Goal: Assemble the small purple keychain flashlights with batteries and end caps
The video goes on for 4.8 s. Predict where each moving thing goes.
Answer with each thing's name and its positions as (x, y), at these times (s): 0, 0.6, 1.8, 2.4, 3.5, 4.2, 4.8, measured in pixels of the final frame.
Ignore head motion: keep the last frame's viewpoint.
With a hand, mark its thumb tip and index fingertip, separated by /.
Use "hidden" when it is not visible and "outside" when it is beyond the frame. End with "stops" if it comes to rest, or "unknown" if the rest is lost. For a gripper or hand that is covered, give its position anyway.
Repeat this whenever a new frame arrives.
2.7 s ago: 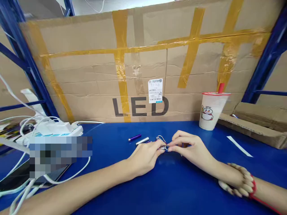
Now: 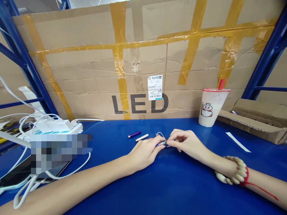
left hand: (163, 145)/(167, 143) (161, 142)/(164, 140) (163, 148)/(163, 147) (163, 146)/(167, 142) (162, 144)/(163, 145) (164, 149)/(163, 148) (163, 146)/(166, 143)
right hand: (166, 143)/(169, 144) (166, 142)/(165, 139) (166, 145)/(169, 146) (165, 144)/(171, 148) (167, 144)/(166, 143) (166, 146)/(168, 146) (165, 142)/(169, 147)

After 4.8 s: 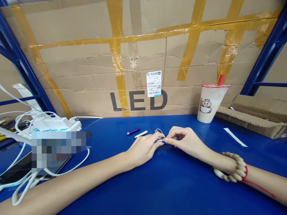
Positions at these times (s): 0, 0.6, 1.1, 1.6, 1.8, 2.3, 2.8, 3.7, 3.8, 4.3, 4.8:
right hand: (164, 139)/(167, 143) (162, 138)/(166, 141) (162, 138)/(161, 135) (163, 139)/(161, 138) (163, 140)/(162, 140) (163, 139)/(162, 139) (163, 140)/(163, 140) (164, 139)/(164, 140) (164, 140)/(165, 141) (164, 142)/(166, 143) (164, 142)/(167, 143)

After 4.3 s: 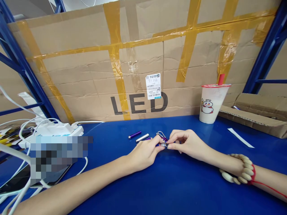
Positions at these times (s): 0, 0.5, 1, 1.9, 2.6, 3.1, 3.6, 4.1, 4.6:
left hand: (162, 146)/(163, 147) (162, 146)/(163, 145) (162, 144)/(164, 144) (163, 146)/(165, 145) (163, 145)/(166, 143) (163, 143)/(166, 142) (160, 140)/(162, 142) (160, 140)/(164, 144) (162, 142)/(166, 143)
right hand: (165, 146)/(167, 146) (166, 146)/(169, 146) (166, 143)/(171, 146) (166, 145)/(170, 148) (164, 145)/(170, 144) (164, 145)/(170, 144) (164, 141)/(164, 139) (165, 142)/(164, 141) (165, 144)/(171, 146)

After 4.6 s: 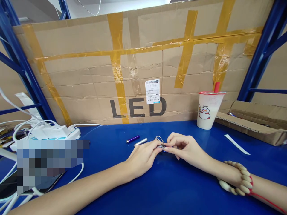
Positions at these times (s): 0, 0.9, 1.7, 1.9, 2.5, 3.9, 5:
purple keychain flashlight with end cap: (161, 146) (161, 146) (161, 148) (161, 148) (161, 148) (162, 148) (163, 154)
left hand: (160, 148)/(164, 149) (160, 147)/(164, 148) (161, 149)/(165, 148) (161, 149)/(164, 147) (161, 148)/(165, 147) (162, 150)/(164, 149) (163, 157)/(167, 154)
right hand: (164, 149)/(169, 152) (164, 150)/(166, 148) (165, 150)/(169, 150) (165, 150)/(169, 150) (165, 148)/(170, 150) (165, 150)/(166, 149) (164, 158)/(170, 158)

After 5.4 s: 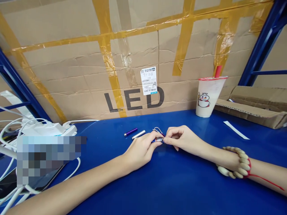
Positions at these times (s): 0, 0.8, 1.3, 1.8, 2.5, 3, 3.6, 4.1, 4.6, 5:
left hand: (159, 142)/(163, 140) (158, 139)/(163, 138) (159, 142)/(160, 143) (160, 143)/(159, 143) (161, 146)/(160, 146) (162, 147)/(161, 146) (160, 141)/(162, 139) (158, 138)/(160, 137) (158, 138)/(162, 138) (160, 141)/(163, 141)
right hand: (161, 143)/(167, 144) (166, 137)/(163, 135) (166, 139)/(166, 141) (167, 140)/(168, 142) (164, 145)/(170, 147) (163, 144)/(173, 148) (161, 140)/(167, 142) (162, 137)/(162, 133) (164, 135)/(162, 135) (164, 138)/(164, 138)

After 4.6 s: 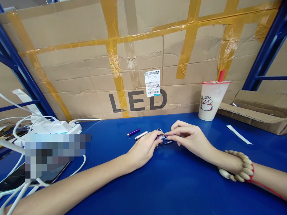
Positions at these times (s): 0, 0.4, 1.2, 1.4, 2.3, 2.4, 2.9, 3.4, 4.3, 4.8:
left hand: (161, 139)/(165, 139) (163, 142)/(166, 142) (163, 144)/(168, 143) (163, 144)/(168, 139) (161, 139)/(164, 138) (161, 140)/(164, 140) (163, 145)/(165, 144) (163, 144)/(164, 143) (163, 143)/(166, 140) (164, 143)/(166, 145)
right hand: (167, 136)/(165, 136) (167, 139)/(167, 139) (164, 142)/(168, 145) (165, 142)/(169, 145) (165, 138)/(165, 136) (166, 139)/(166, 138) (167, 141)/(168, 142) (164, 142)/(168, 145) (165, 140)/(170, 144) (165, 143)/(171, 146)

